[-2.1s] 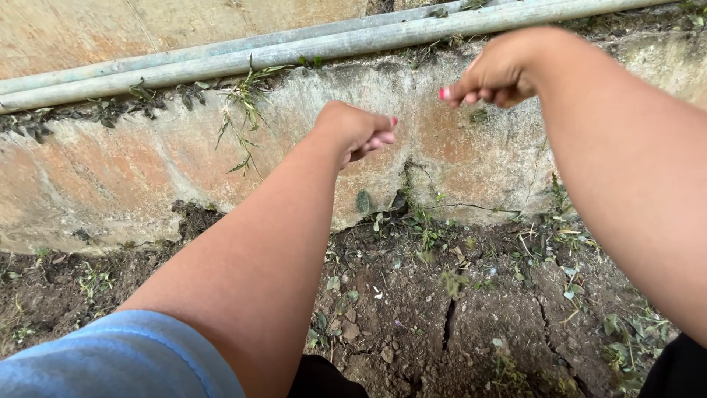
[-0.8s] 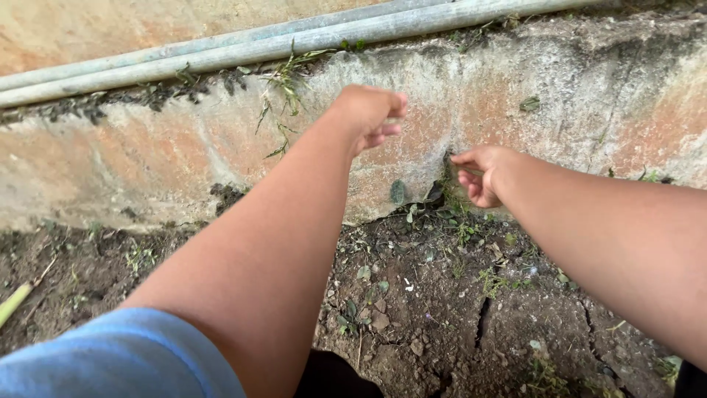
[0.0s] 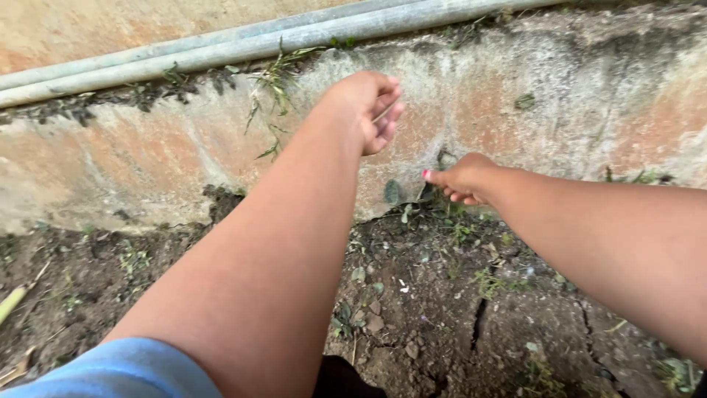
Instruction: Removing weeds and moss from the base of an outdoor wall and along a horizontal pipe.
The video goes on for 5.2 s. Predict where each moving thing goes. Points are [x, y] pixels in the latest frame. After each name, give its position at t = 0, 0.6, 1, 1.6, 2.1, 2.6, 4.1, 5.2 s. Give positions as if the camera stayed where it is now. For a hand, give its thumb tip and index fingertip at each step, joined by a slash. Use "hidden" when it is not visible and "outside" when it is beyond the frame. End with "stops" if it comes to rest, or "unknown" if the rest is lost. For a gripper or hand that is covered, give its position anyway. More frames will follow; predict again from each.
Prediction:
right hand: [428, 179]/[447, 192] [453, 216]/[457, 222] [444, 190]/[461, 202] [457, 220]/[467, 232] [458, 202]/[461, 211] [464, 232]/[467, 237] [452, 179]/[453, 187] [444, 197]/[455, 207]

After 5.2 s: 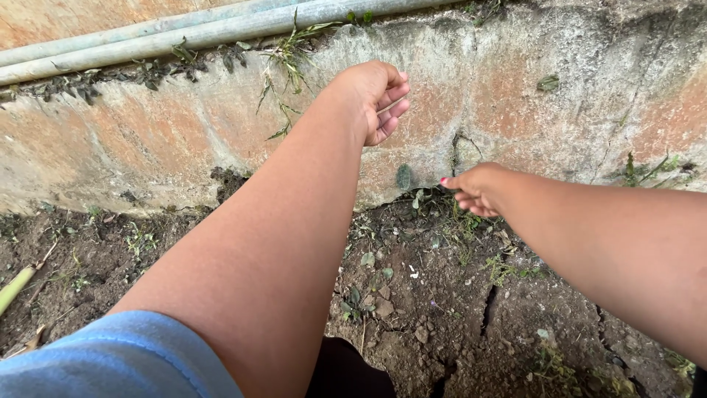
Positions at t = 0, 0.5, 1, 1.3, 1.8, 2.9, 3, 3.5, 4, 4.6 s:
left hand: [397, 77]/[405, 83] [396, 75]/[401, 79] [414, 79]/[421, 84] [418, 79]/[425, 84] [424, 80]/[431, 85] [404, 89]/[407, 93] [400, 90]/[403, 94] [417, 87]/[420, 92] [418, 84]/[423, 91] [432, 79]/[437, 84]
right hand: [447, 186]/[458, 196] [457, 217]/[459, 222] [472, 191]/[498, 207] [488, 180]/[499, 196] [479, 224]/[501, 231] [450, 184]/[458, 193] [453, 183]/[456, 192] [461, 215]/[467, 219] [464, 187]/[474, 195] [468, 201]/[478, 207]

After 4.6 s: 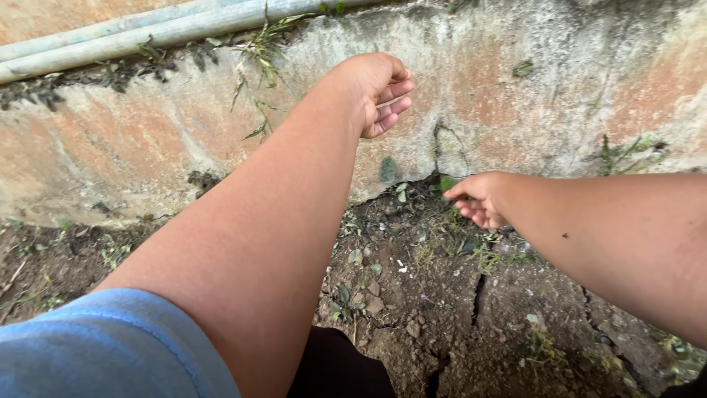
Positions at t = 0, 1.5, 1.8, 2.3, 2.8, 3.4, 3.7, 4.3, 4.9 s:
small forked weed sprig: [615, 156] [619, 146] [620, 155] [622, 153] [614, 144] [627, 146] [616, 151] [612, 165] [616, 155]
left hand: [403, 74]/[408, 79] [486, 77]/[490, 85] [493, 77]/[496, 81] [518, 73]/[521, 81] [527, 76]/[530, 83] [534, 28]/[538, 38] [509, 37]/[516, 44] [545, 48]/[554, 53] [529, 60]/[539, 60]
right hand: [448, 195]/[458, 200] [607, 163]/[606, 175] [618, 169]/[612, 181] [613, 152]/[615, 170] [612, 148]/[610, 160] [608, 171]/[610, 179] [613, 165]/[634, 177] [622, 160]/[620, 167] [596, 185]/[597, 193]

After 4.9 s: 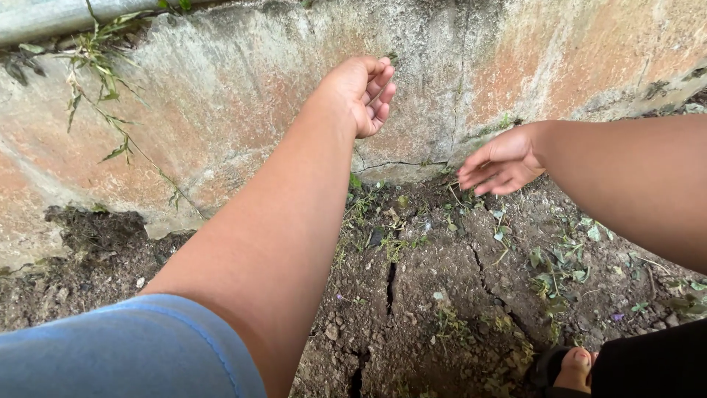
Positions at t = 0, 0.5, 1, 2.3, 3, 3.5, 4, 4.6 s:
small forked weed sprig: [478, 141] [480, 134] [488, 147] [464, 209] stops
left hand: [383, 63]/[391, 62] [374, 75]/[381, 76] [368, 81]/[374, 81] [365, 89]/[375, 90] [367, 96]/[375, 95] stops
right hand: [461, 171]/[464, 178] [476, 154]/[500, 159] [499, 154]/[492, 156] [502, 120]/[510, 126] [506, 137]/[520, 155] [506, 161]/[507, 165] [472, 136]/[478, 147] [485, 133]/[483, 140]

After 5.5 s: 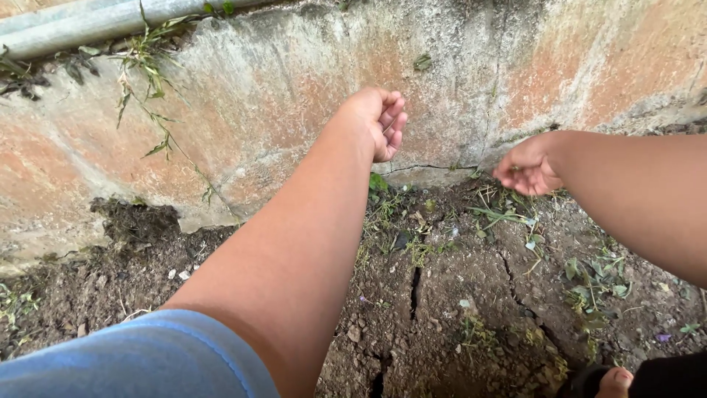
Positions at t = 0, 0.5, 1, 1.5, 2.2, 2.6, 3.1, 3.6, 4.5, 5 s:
long trailing grass weed: [146, 64] [146, 64] [146, 64] [146, 64] [146, 64] [146, 64] [146, 64] [146, 64] [126, 83] [159, 99]
left hand: [391, 98]/[400, 98] [392, 99]/[398, 98] [389, 102]/[397, 101] [388, 104]/[394, 103] [361, 112]/[365, 111] [269, 113]/[275, 114] [31, 89]/[48, 87] outside [152, 103]/[162, 98] [188, 123]/[195, 123]
right hand: [497, 169]/[498, 176] [499, 146]/[498, 157] [509, 148]/[516, 162] [519, 143]/[519, 150] [424, 135]/[423, 142] [339, 110]/[334, 108] [257, 77]/[260, 86] [148, 57]/[157, 82] [125, 56]/[130, 79] [167, 76]/[153, 80]

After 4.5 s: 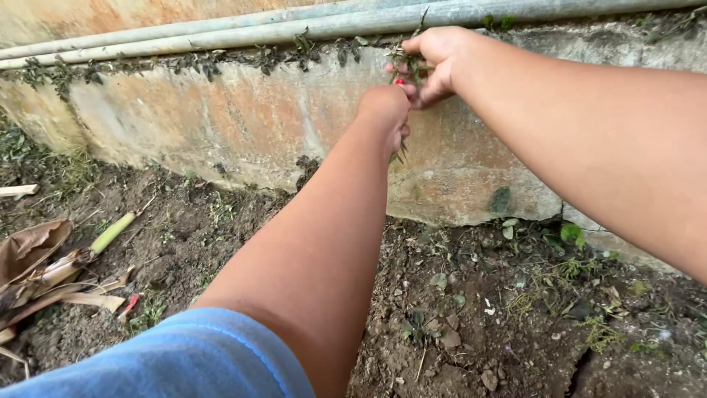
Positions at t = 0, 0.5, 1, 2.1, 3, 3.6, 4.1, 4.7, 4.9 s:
long trailing grass weed: [409, 69] [425, 88] [414, 144] [477, 120] [511, 155] stops
left hand: [402, 89]/[411, 87] [417, 114]/[423, 116] [358, 87]/[380, 91] [398, 52]/[407, 59] [397, 32]/[408, 50] [396, 49]/[404, 64] [408, 47]/[416, 59] [444, 56]/[432, 65] [433, 88]/[424, 97]
right hand: [406, 44]/[398, 64] [415, 67]/[405, 68] [386, 104]/[379, 112] [457, 62]/[450, 72] [447, 51]/[442, 65] [428, 57]/[440, 51] [423, 63]/[425, 63] [451, 66]/[455, 66] [446, 56]/[447, 62]

